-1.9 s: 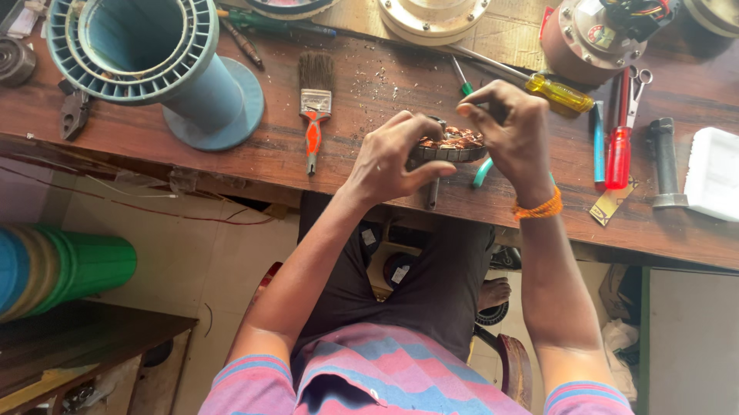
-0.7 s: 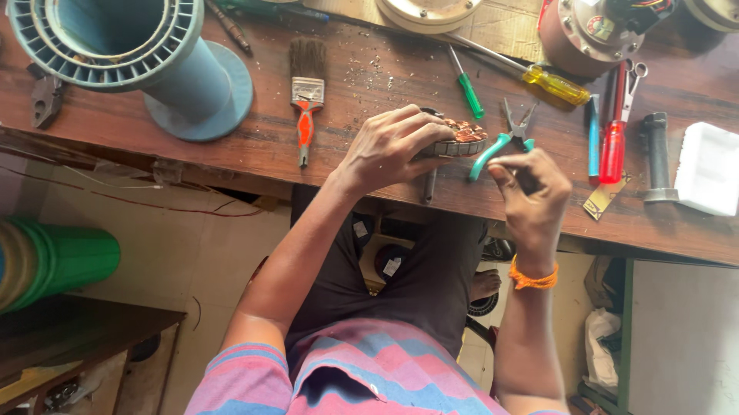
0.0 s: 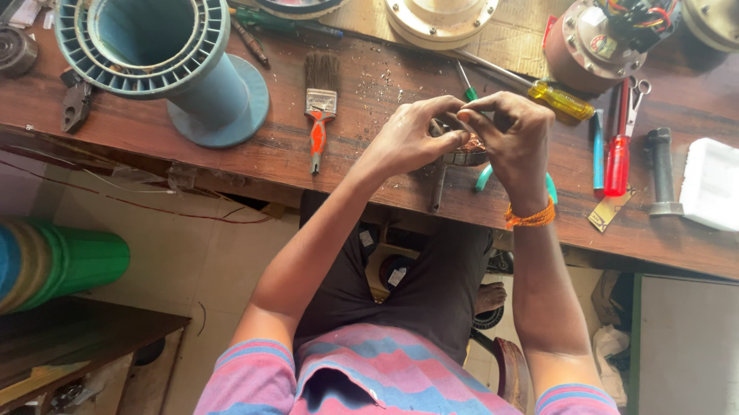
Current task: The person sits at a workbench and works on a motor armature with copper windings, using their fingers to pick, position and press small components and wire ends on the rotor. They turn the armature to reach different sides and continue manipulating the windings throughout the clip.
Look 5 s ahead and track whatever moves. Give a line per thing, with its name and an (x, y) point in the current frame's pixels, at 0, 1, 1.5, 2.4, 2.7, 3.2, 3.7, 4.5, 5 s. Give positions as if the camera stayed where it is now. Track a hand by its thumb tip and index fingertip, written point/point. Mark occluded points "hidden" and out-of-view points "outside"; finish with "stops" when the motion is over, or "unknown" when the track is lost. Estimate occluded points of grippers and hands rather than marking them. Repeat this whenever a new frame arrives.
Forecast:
left hand: (468, 135)/(467, 111) (442, 184)/(444, 139) (448, 171)/(442, 140) (448, 167)/(440, 145) (448, 169)/(441, 141) (446, 167)/(449, 148) (438, 175)/(445, 150) (448, 136)/(443, 90) (429, 145)/(442, 138)
right hand: (462, 112)/(469, 105) (452, 183)/(458, 184) (472, 166)/(477, 160) (459, 130)/(457, 122) (451, 124)/(451, 118) (452, 125)/(452, 120) (450, 126)/(449, 122) (456, 114)/(459, 112) (433, 176)/(441, 174)

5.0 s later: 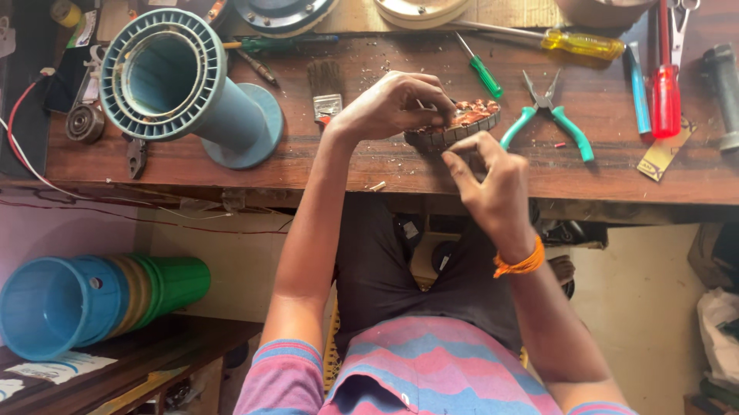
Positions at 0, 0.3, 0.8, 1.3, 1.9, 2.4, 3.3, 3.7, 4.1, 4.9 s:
left hand: (441, 124)/(453, 114) (446, 127)/(455, 115) (463, 146)/(461, 121) (462, 150)/(452, 119) (445, 124)/(455, 113) (470, 153)/(467, 118) (475, 110)/(468, 78) (452, 126)/(465, 115) (469, 153)/(459, 117) (466, 136)/(454, 103)
right hand: (448, 154)/(457, 151) (443, 164)/(450, 165) (501, 152)/(505, 148) (469, 97)/(467, 90) (449, 143)/(458, 137) (497, 152)/(501, 154) (469, 85)/(475, 77) (455, 153)/(465, 148) (482, 160)/(488, 160) (470, 92)/(473, 87)

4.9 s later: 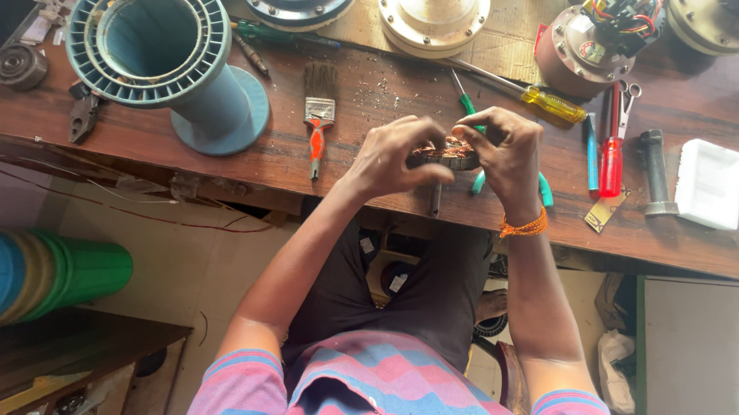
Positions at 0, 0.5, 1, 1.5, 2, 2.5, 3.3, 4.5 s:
left hand: (449, 166)/(443, 133) (443, 148)/(450, 137) (444, 172)/(450, 147) (450, 177)/(458, 150) (454, 143)/(450, 112) (431, 143)/(446, 134) (441, 172)/(452, 145) (433, 159)/(444, 137)
right hand: (459, 126)/(462, 122) (449, 152)/(459, 147) (452, 188)/(453, 188) (485, 163)/(490, 157) (455, 116)/(465, 112) (429, 167)/(439, 165) (470, 156)/(478, 152) (432, 177)/(439, 172)

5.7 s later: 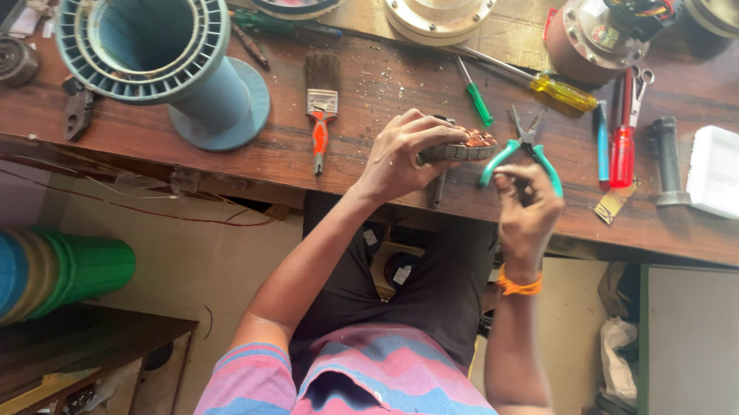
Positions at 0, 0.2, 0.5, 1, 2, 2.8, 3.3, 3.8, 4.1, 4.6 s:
left hand: (457, 166)/(467, 135) (456, 165)/(467, 135) (456, 167)/(461, 130) (469, 130)/(471, 110) (454, 165)/(462, 136) (467, 136)/(471, 124) (442, 142)/(454, 133) (453, 165)/(448, 132) (455, 163)/(449, 131) (466, 130)/(470, 109)
right hand: (492, 173)/(497, 170) (484, 152)/(488, 146) (467, 130)/(469, 127) (473, 104)/(481, 101) (493, 169)/(498, 166) (466, 122)/(476, 119) (443, 173)/(451, 172) (501, 174)/(508, 172) (490, 124)/(494, 120) (468, 106)/(476, 100)

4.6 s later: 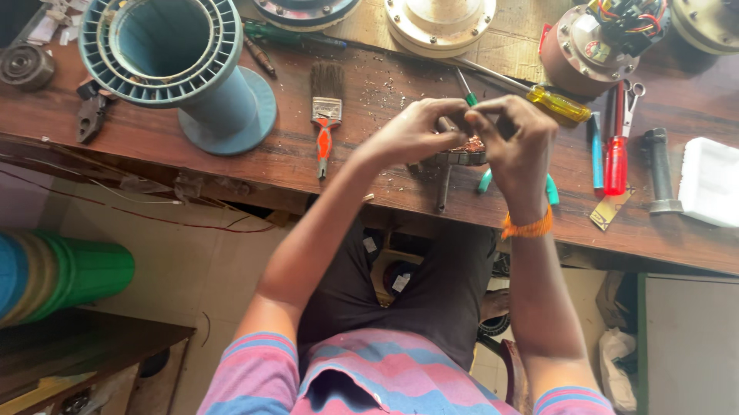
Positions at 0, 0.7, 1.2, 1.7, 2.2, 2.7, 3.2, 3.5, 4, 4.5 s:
left hand: (466, 139)/(470, 119) (457, 178)/(454, 143) (450, 172)/(449, 137) (464, 143)/(469, 128) (445, 157)/(449, 145) (448, 176)/(456, 138) (443, 172)/(450, 145) (455, 177)/(463, 144) (454, 170)/(460, 135) (446, 149)/(460, 139)
right hand: (468, 115)/(475, 110) (466, 187)/(471, 190) (477, 133)/(478, 128) (463, 127)/(475, 125) (442, 176)/(447, 175) (449, 178)/(453, 178) (441, 191)/(445, 198) (481, 189)/(482, 188) (473, 126)/(473, 121) (452, 145)/(462, 138)

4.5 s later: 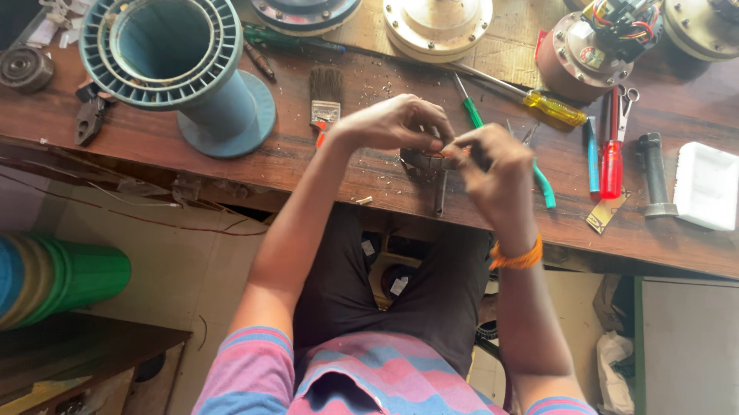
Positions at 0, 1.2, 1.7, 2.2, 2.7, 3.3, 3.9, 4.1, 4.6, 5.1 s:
left hand: (445, 153)/(458, 143) (456, 165)/(451, 137) (441, 149)/(452, 143) (456, 182)/(463, 148) (453, 178)/(463, 150) (442, 152)/(452, 146) (453, 181)/(450, 147) (450, 177)/(448, 145) (462, 144)/(453, 122) (438, 156)/(447, 150)
right hand: (450, 149)/(460, 142) (467, 128)/(469, 124) (446, 159)/(458, 153) (468, 194)/(468, 193) (473, 138)/(477, 135) (449, 159)/(458, 152) (482, 191)/(485, 192) (498, 177)/(502, 174) (460, 121)/(467, 116) (437, 182)/(448, 179)

